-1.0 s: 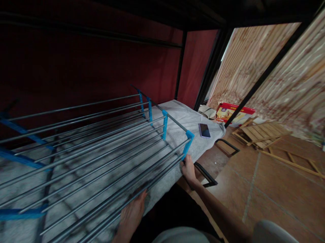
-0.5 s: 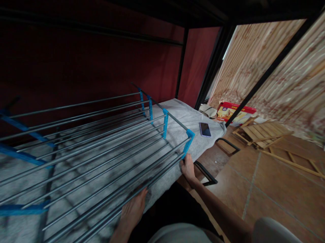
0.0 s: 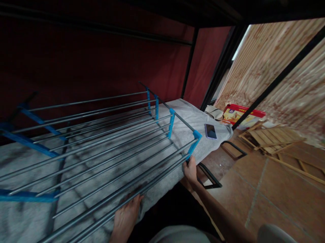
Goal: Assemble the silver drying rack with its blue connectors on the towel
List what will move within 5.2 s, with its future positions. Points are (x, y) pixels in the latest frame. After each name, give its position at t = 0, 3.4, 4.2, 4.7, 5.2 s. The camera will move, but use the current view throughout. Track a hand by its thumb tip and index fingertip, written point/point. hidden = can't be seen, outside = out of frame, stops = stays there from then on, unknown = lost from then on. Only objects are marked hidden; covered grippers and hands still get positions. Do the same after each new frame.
left hand: (139, 198)/(138, 195) (132, 188)/(137, 182) (136, 187)/(142, 178) (135, 188)/(142, 179) (137, 186)/(141, 181)
right hand: (186, 163)/(186, 161) (184, 163)/(184, 160) (190, 156)/(193, 145) stops

